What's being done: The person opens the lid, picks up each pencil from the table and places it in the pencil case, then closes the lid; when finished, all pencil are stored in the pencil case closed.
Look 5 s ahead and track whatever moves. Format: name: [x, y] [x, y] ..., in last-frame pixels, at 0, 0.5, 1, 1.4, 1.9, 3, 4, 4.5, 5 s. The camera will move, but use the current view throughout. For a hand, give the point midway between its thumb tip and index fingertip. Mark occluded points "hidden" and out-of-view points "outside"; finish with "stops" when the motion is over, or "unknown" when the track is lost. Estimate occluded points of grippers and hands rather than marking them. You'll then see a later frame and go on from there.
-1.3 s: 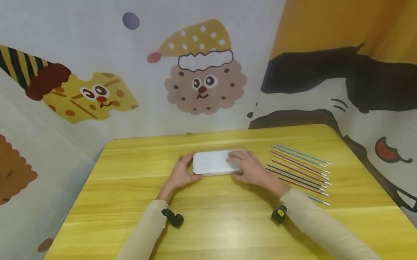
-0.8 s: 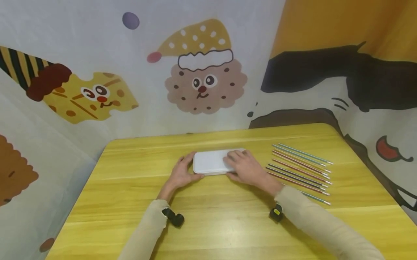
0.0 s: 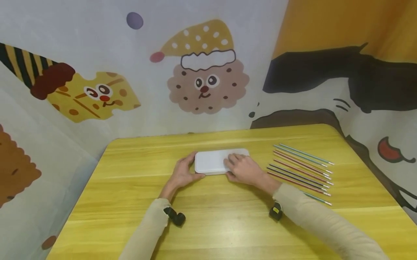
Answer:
white pencil case: [222, 162] [223, 162] [222, 161] [222, 162] [222, 162] [223, 159] [223, 153] stops
right hand: [227, 167] [228, 167] [228, 167] [227, 165] [233, 162] [248, 145] [249, 132] stops

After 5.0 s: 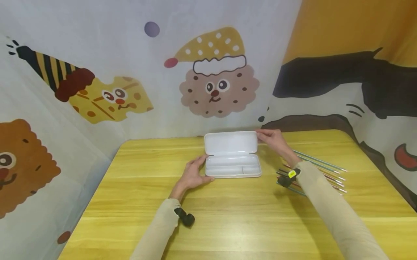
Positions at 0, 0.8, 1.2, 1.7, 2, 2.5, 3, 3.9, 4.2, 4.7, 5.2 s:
teal pencil: [302, 194] [302, 194] [302, 194] [302, 194] [302, 194] [310, 197] [312, 197] [309, 195] [307, 189] [281, 168] [256, 159]
right hand: [258, 133] [266, 136] [296, 155] [324, 196] [332, 204] [332, 209] [330, 208] [328, 208] [324, 201] [300, 178] [275, 164]

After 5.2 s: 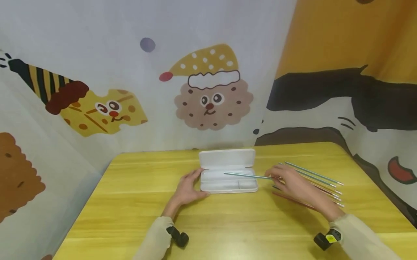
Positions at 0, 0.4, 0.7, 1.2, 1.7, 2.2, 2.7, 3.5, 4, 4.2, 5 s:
teal pencil: [251, 176] [239, 174] [233, 175] [228, 176] [226, 178] [226, 179] [226, 179] hidden hidden hidden hidden
right hand: [271, 178] [260, 175] [252, 176] [247, 176] [243, 177] [242, 178] [243, 178] [299, 193] [323, 212] [324, 214] [321, 215]

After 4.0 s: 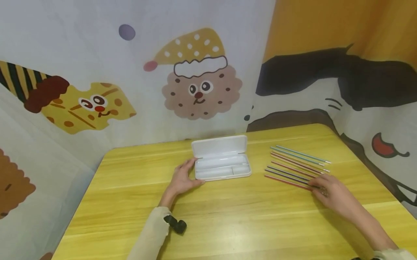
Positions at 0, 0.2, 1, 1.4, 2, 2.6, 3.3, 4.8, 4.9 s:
red pencil: [294, 185] [294, 184] [292, 185] [292, 185] [285, 178] [268, 171] [251, 166] [226, 162] [225, 162]
right hand: [312, 190] [313, 192] [310, 193] [310, 193] [305, 185] [289, 176] [272, 169] [244, 160] [244, 160]

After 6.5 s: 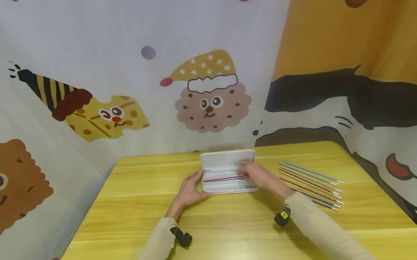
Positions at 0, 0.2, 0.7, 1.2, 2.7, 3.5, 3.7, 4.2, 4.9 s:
dark blue pencil: hidden hidden hidden hidden [303, 197] [302, 198] [298, 194] [275, 181] [253, 175]
right hand: [243, 176] [242, 176] [243, 176] [271, 175] [323, 208] [322, 208] [319, 204] [297, 187] [273, 178]

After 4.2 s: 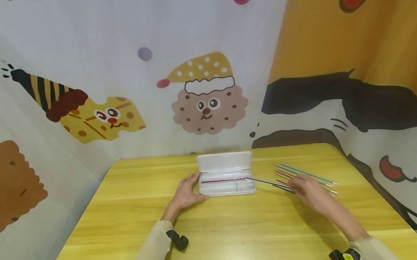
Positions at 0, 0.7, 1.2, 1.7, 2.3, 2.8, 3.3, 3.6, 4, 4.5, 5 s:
dark blue pencil: [272, 183] [250, 177] [238, 177] [233, 178] [229, 179] [226, 180] stops
right hand: [293, 189] [269, 180] [258, 177] [253, 177] [248, 178] [246, 179] [242, 179] [242, 179] [241, 178] [257, 174] [285, 186]

